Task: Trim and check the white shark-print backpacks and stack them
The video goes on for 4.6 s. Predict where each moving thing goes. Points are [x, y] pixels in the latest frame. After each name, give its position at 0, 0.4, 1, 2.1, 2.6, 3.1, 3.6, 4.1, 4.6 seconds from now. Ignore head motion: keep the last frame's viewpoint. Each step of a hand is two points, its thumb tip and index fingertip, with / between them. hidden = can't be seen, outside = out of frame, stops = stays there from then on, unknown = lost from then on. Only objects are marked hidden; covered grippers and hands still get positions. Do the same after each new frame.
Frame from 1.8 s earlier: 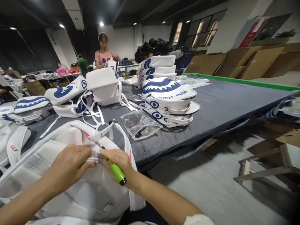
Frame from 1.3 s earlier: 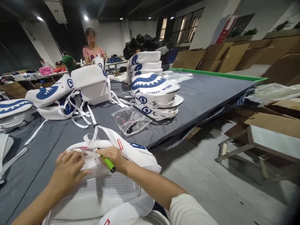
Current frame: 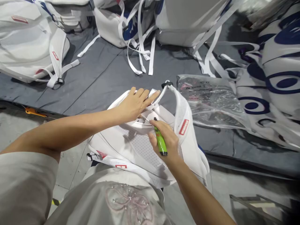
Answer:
white shark-print backpack: [148, 141] [147, 136] [147, 135] [146, 131] [142, 132] [143, 132] [140, 131] [141, 131] [149, 141]
white shark-print backpack: [148, 141] [147, 136] [147, 135] [146, 132] [142, 133] [143, 132] [141, 132] [142, 131] [148, 141]
green-handled trimming tool: [161, 141] [155, 111] [155, 115] [153, 123] [153, 125] [150, 124] [150, 124] [151, 123] [142, 128]
left hand: [143, 114]/[159, 92] [144, 115]/[157, 93] [144, 111]/[157, 92] [146, 113]/[153, 91] [147, 113]/[154, 91] [146, 112]/[153, 91] [140, 109]/[152, 91] [140, 110]/[152, 90] [128, 120]/[140, 89]
right hand: [150, 133]/[152, 122] [147, 109]/[155, 99] [154, 114]/[156, 102] [148, 122]/[145, 120] [149, 122]/[145, 123] [147, 122]/[143, 121] [149, 124]/[142, 120] [149, 123]/[143, 119] [139, 128]/[136, 125]

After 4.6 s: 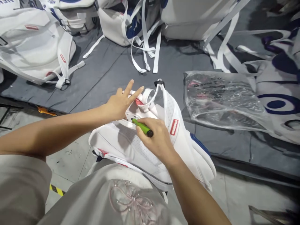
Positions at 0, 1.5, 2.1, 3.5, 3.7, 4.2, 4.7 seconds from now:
white shark-print backpack: [150, 141] [150, 136] [146, 134] [143, 139] [142, 140] [142, 143] [141, 142]
white shark-print backpack: [150, 141] [150, 137] [147, 135] [143, 139] [142, 140] [142, 143] [141, 142]
green-handled trimming tool: [142, 128] [136, 120] [134, 119] [207, 114] [220, 113] [230, 133] [235, 141]
left hand: [130, 119]/[142, 88] [124, 109]/[143, 87] [126, 110]/[142, 88] [124, 103]/[138, 88] [124, 103]/[139, 88] [123, 104]/[139, 88] [122, 105]/[138, 87]
right hand: [140, 127]/[137, 124] [132, 120]/[131, 115] [132, 120]/[127, 116] [199, 113]/[207, 113] [209, 113]/[209, 115] [224, 117]/[223, 116] [224, 119]/[226, 127]

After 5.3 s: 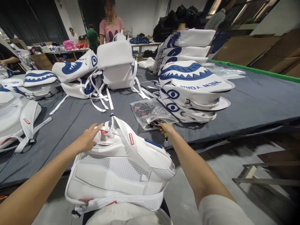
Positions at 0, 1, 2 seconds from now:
white shark-print backpack: [120, 166] [114, 168] [114, 168]
white shark-print backpack: [120, 166] [114, 168] [114, 168]
green-handled trimming tool: [165, 133] [128, 156] [92, 145]
small black card tag: [156, 124] [114, 151] hidden
left hand: [94, 141]/[102, 124] [111, 154]/[112, 156] [87, 156]/[84, 146]
right hand: [156, 123]/[157, 126] [119, 153]/[119, 155] [94, 147]/[91, 147]

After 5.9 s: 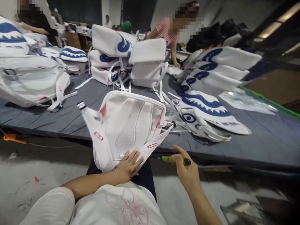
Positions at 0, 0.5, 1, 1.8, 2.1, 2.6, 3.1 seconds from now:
white shark-print backpack: [129, 128] [123, 133] [122, 129] [119, 123] [119, 118] [117, 113] [117, 114]
green-handled trimming tool: [174, 160] [158, 140] [152, 137] [158, 136] [157, 135] [153, 132] [152, 131]
left hand: [139, 175]/[144, 159] [139, 118]/[140, 117] [148, 129]/[140, 124] [141, 132]/[139, 126] [141, 131]/[137, 129] stops
right hand: [171, 153]/[169, 148] [153, 140]/[153, 132] [149, 137]/[151, 130] [153, 130]/[153, 132] [151, 127]/[149, 130] [146, 126]/[146, 130] [147, 125]/[146, 130]

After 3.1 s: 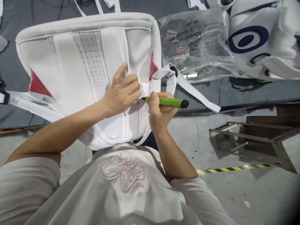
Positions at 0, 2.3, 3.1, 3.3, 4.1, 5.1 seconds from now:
white shark-print backpack: [91, 78] [138, 141] [135, 118] [139, 117] [143, 115] [138, 117]
green-handled trimming tool: [166, 101] [148, 134] [133, 87] [139, 90] [151, 106] [136, 109]
left hand: [141, 100]/[135, 99] [137, 110]/[153, 71] [131, 93]/[125, 60] [124, 97]/[125, 65] [128, 94]/[126, 65] [132, 97]/[127, 65]
right hand: [155, 91]/[154, 98] [133, 140]/[126, 127] [131, 93]/[130, 78] [134, 95]/[133, 77] [136, 107]/[135, 100] [128, 109]/[126, 108]

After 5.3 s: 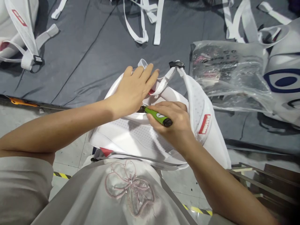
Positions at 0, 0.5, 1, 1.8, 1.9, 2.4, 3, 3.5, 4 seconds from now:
white shark-print backpack: [157, 125] [158, 127] [159, 130] [163, 129] [160, 127] [143, 129] [145, 131] [154, 138] [150, 136]
green-handled trimming tool: [157, 116] [150, 118] [147, 118] [141, 114] [137, 115] [252, 101] [228, 97] [217, 113] [139, 105]
small black card tag: hidden hidden hidden hidden hidden hidden hidden [172, 103] [131, 105]
left hand: [155, 104]/[160, 72] [134, 109]/[150, 67] [125, 105]/[148, 73] [123, 97]/[148, 71] [119, 97]/[146, 71] [121, 92]/[140, 72] [120, 93]/[140, 72] [120, 97]/[143, 69] [118, 115]/[105, 85]
right hand: [149, 114]/[146, 111] [143, 117]/[140, 112] [140, 118]/[137, 112] [132, 111]/[129, 106] [129, 113]/[127, 109] [252, 104]/[241, 102] [231, 100]/[223, 99] [194, 108]/[183, 105] [146, 110]/[141, 113]

